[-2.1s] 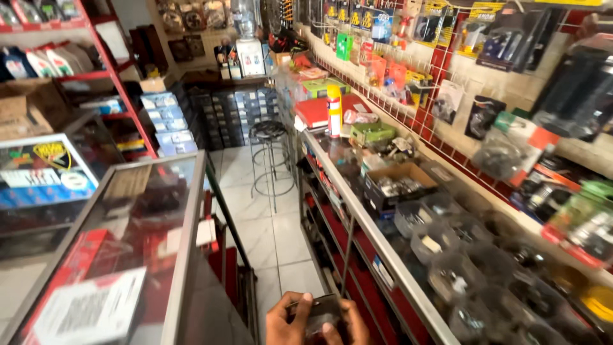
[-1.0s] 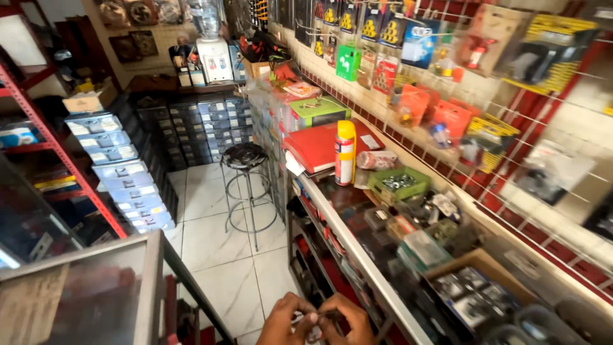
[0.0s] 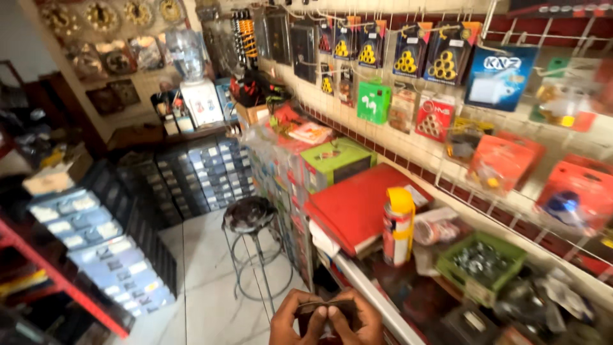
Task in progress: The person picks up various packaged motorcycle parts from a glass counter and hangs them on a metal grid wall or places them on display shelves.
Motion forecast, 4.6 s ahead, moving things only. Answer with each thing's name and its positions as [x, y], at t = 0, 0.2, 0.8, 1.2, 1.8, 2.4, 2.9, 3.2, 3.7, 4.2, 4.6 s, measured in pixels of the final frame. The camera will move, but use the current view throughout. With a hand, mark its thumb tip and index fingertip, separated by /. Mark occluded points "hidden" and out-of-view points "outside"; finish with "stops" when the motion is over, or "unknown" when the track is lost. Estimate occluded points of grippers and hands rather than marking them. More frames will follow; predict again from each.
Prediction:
dark blister pack with red part: [326, 324] [325, 269] [339, 198] [319, 144] [303, 110] [339, 20] outside outside outside outside outside
left hand: [324, 305]/[319, 305] [322, 257]/[320, 254] [339, 189]/[337, 191] [329, 138]/[330, 142] [317, 106]/[318, 103] outside outside outside outside outside outside
right hand: [332, 307]/[333, 306] [333, 261]/[333, 261] [352, 204]/[355, 202] [345, 154]/[345, 155] [336, 130]/[339, 129] [388, 8]/[396, 3] outside outside outside outside outside

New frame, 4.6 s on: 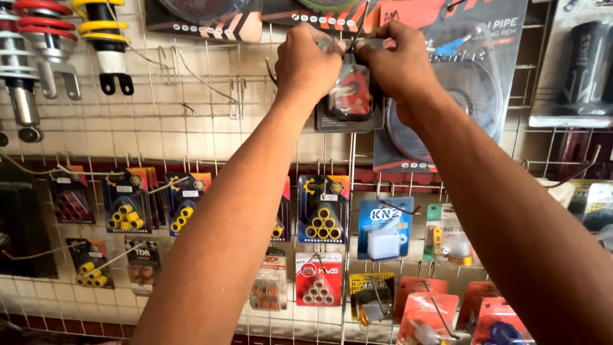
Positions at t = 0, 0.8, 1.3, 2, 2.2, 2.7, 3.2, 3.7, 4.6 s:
dark blister pack with red part: [350, 88] [349, 89] [345, 92] [325, 122] [325, 122] [325, 122] [325, 122] [325, 122] hidden
left hand: [340, 45]/[321, 41] [339, 77]/[317, 79] [344, 92]/[316, 90] [294, 182]/[290, 162] [269, 232]/[263, 218] [269, 250]/[246, 217] [262, 253]/[265, 224] [273, 260]/[261, 222] [310, 321]/[323, 297]
right hand: [359, 46]/[366, 42] [348, 109]/[379, 53] [350, 115]/[374, 58] [367, 159]/[375, 101] [368, 219]/[358, 198] [342, 263]/[314, 238] [338, 255]/[308, 230] [352, 265]/[324, 239] [378, 288]/[366, 246]

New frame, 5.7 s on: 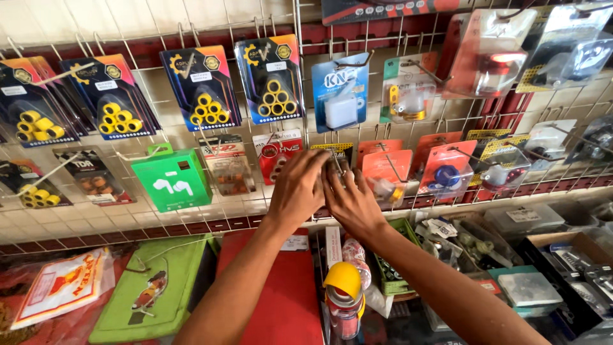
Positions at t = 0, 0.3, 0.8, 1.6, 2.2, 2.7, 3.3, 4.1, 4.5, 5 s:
left hand: [319, 174]/[326, 152] [314, 172]/[320, 148] [320, 173]/[333, 150] [313, 186]/[322, 161] [323, 197]/[328, 170] [321, 190]/[332, 169] [324, 193]/[333, 166] [309, 204]/[308, 173] [325, 231]/[322, 203] [394, 269]/[398, 226]
right hand: [336, 198]/[328, 168] [340, 194]/[328, 164] [342, 196]/[332, 170] [348, 200]/[333, 166] [364, 219]/[348, 191] [399, 211]/[382, 184] [408, 211]/[380, 185] [432, 223]/[430, 200] [447, 258]/[455, 230] [523, 319]/[541, 289]

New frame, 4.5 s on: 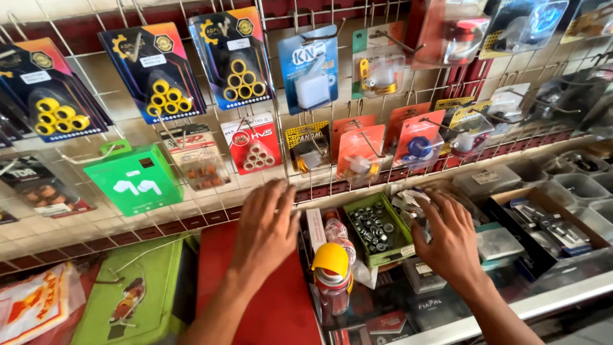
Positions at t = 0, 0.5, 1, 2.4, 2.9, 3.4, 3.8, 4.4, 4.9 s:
left hand: [297, 213]/[290, 185] [369, 240]/[369, 198] outside outside outside outside outside outside outside
right hand: [416, 222]/[421, 195] [485, 268]/[498, 238] outside outside outside outside outside outside outside

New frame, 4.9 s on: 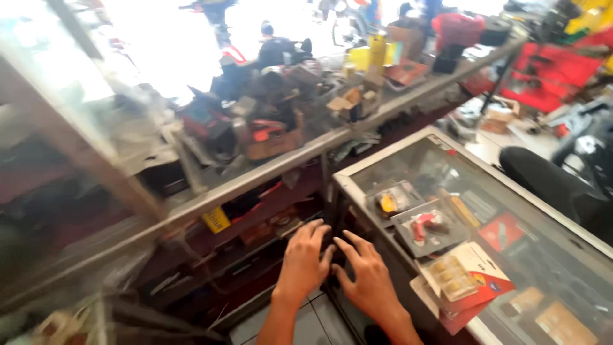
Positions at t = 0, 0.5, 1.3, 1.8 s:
dark blister pack with yellow part: [395, 200] [395, 200] [418, 202] [424, 197]
left hand: [330, 250]/[326, 229] [384, 219]/[395, 198] [404, 209]/[403, 208] [400, 210]/[407, 207]
right hand: [337, 270]/[339, 240] [374, 253]/[386, 218] [379, 232]/[399, 205] [401, 241]/[422, 222]

